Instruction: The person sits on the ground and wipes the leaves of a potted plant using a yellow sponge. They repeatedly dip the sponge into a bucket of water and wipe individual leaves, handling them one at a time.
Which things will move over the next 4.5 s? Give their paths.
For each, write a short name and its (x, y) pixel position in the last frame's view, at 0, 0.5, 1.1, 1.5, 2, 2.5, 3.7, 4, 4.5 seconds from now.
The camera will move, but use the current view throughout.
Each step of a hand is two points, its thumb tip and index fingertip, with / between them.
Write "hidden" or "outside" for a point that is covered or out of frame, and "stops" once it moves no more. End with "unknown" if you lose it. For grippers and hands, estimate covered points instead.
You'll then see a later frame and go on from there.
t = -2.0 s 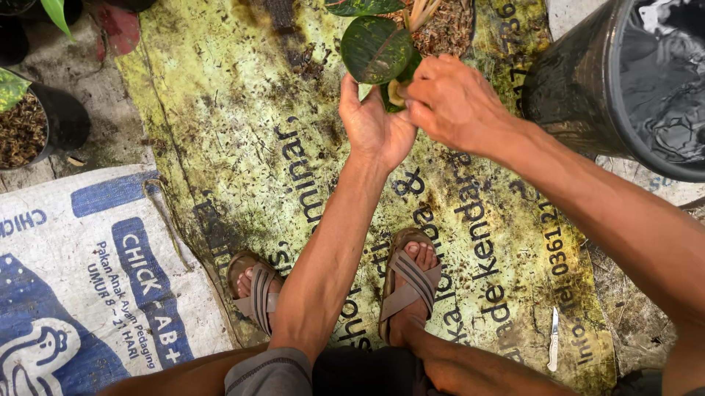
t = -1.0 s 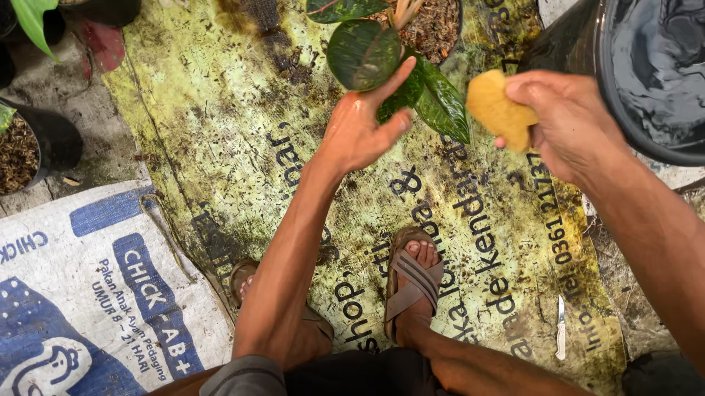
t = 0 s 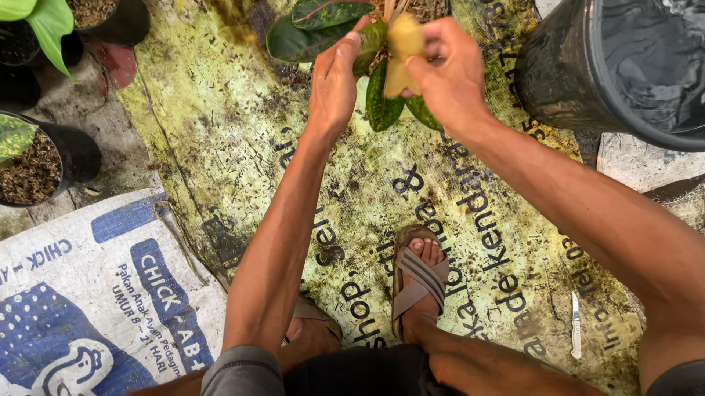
yellow sponge: (402, 53) (367, 65) (404, 73) (371, 75) (417, 79) (381, 92) (442, 92) (599, 19) (681, 8)
left hand: (349, 36)/(362, 15) (333, 49)/(355, 49) (328, 48)/(355, 42) (336, 43)/(361, 42) (364, 50)/(375, 43) (365, 47)/(384, 62) (363, 78)/(367, 56) (328, 93)/(336, 91) (350, 66)/(356, 61)
right hand: (410, 60)/(410, 40) (374, 66)/(365, 45) (409, 67)/(403, 56) (376, 69)/(373, 60) (423, 68)/(413, 53) (394, 87)/(382, 65) (467, 93)/(478, 55) (595, 30)/outside outside

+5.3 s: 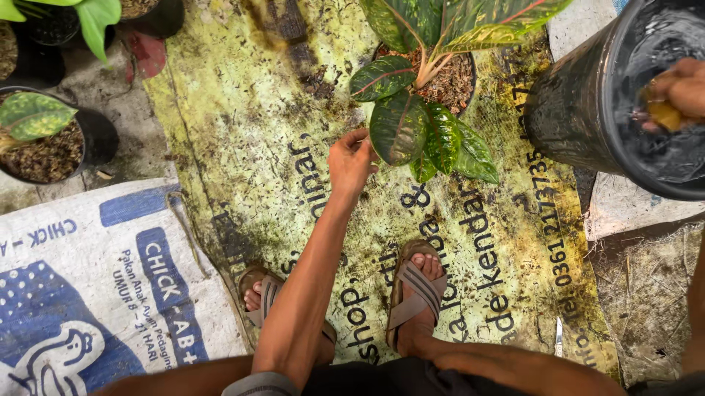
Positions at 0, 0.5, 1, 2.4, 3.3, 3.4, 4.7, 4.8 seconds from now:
yellow sponge: (663, 113) (570, 126) (485, 138) (408, 119) (384, 143) (372, 153) stops
left hand: (373, 134)/(371, 135) (354, 129)/(385, 139) (383, 155)/(380, 118) (372, 170)/(389, 126) (353, 140)/(373, 125) (352, 138)/(372, 124) (320, 128)/(366, 117) (320, 124)/(363, 116)
right hand: (642, 44)/(641, 36) outside (496, 142)/(484, 86) (418, 125)/(405, 114) (399, 137)/(383, 138) (393, 149)/(372, 155) (399, 144)/(379, 138) (391, 151)/(374, 146)

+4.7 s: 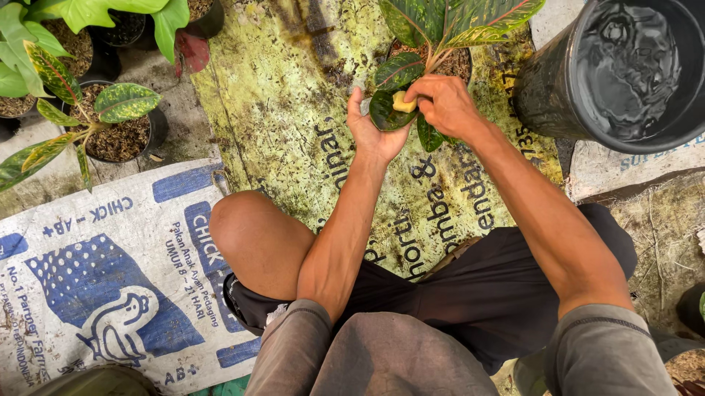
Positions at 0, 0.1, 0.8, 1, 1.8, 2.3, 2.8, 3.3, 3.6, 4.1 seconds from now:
yellow sponge: (403, 102) (401, 104) (391, 125) (397, 114) (388, 113) (387, 103) (385, 96) (404, 76) (436, 72) (427, 78)
left hand: (357, 88)/(396, 80) (358, 84)/(394, 79) (380, 88)/(397, 81) (380, 86)/(395, 81) (382, 85)/(400, 82) (376, 80)/(396, 79) (365, 79)/(399, 82) (401, 104)/(406, 81) (399, 114)/(410, 83) (400, 107)/(415, 81)
right hand: (426, 101)/(409, 96) (420, 106)/(406, 101) (413, 122)/(391, 119) (418, 112)/(395, 109) (403, 113)/(389, 110) (405, 104)/(387, 99) (406, 96)/(388, 90) (423, 82)/(411, 73) (452, 72)/(439, 70) (439, 82)/(430, 72)

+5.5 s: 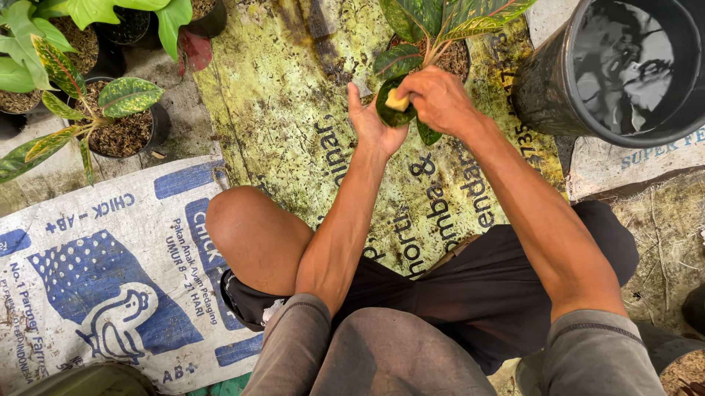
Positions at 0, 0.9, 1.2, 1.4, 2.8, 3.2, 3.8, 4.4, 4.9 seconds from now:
yellow sponge: (397, 100) (475, 60) (564, 56) (483, 113) (426, 52) (424, 55) (428, 88) (410, 98) (396, 99)
left hand: (349, 82)/(401, 72) (406, 73)/(403, 69) (435, 145)/(437, 100) (432, 123)/(451, 89) (408, 73)/(411, 75) (409, 72)/(411, 73) (413, 64)/(416, 71) (405, 63)/(409, 69) (405, 59)/(402, 64)
right hand: (416, 97)/(402, 95) (484, 57)/(481, 43) (584, 57)/(566, 48) (501, 112)/(495, 103) (431, 82)/(437, 61) (430, 85)/(435, 64) (430, 95)/(436, 87) (418, 97)/(425, 84) (407, 113)/(408, 100)

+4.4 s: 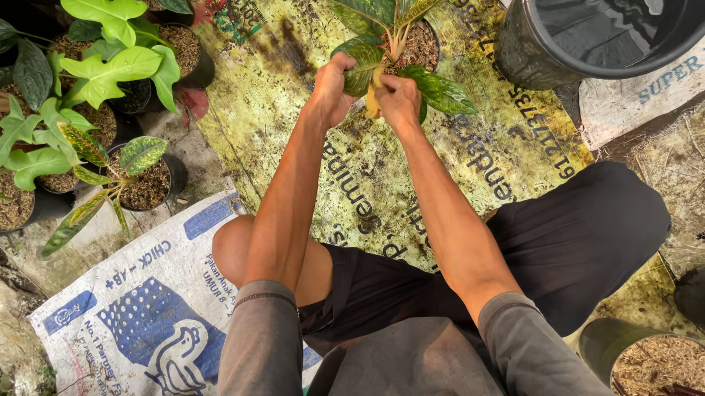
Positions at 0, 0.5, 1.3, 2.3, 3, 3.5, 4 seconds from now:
yellow sponge: (374, 92) (349, 95) (354, 100) (380, 87) (392, 85) (435, 72) (410, 89)
left hand: (351, 63)/(357, 67) (351, 59)/(352, 65) (365, 54)/(369, 72) (371, 56)/(385, 68) (357, 42)/(374, 54) (366, 97)/(365, 93) (375, 90)/(373, 91)
right hand: (381, 90)/(384, 76) (363, 104)/(361, 92) (354, 103)/(353, 90) (386, 84)/(389, 67) (408, 81)/(400, 67) (447, 66)/(443, 55) (418, 87)/(416, 76)

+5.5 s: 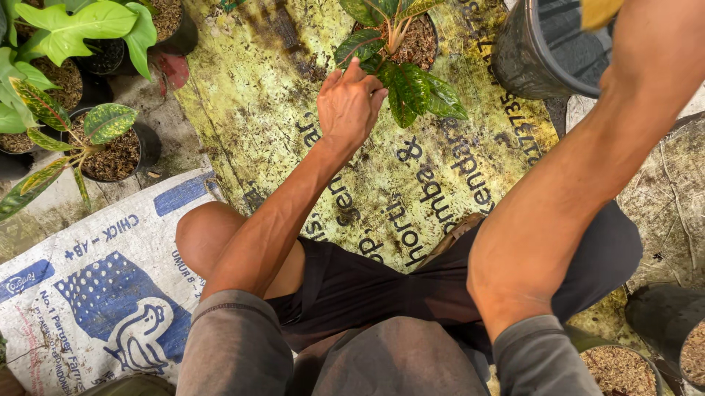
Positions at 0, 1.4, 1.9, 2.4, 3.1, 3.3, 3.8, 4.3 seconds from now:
yellow sponge: (598, 12) (602, 12) (597, 12) outside (365, 26) (366, 27) (357, 57) (362, 56)
left hand: (385, 91)/(378, 90) (383, 96)/(384, 94) (350, 100)/(372, 104) (373, 68)/(374, 55) (366, 55)/(372, 45) (370, 65)/(368, 42) (368, 69)/(367, 45) (366, 70)/(369, 48)
right hand: outside/(637, 5) (601, 1)/outside (584, 6)/(594, 9) outside (368, 24)/(357, 7) (371, 31)/(359, 16) (381, 57)/(365, 52) (379, 59)/(369, 56)

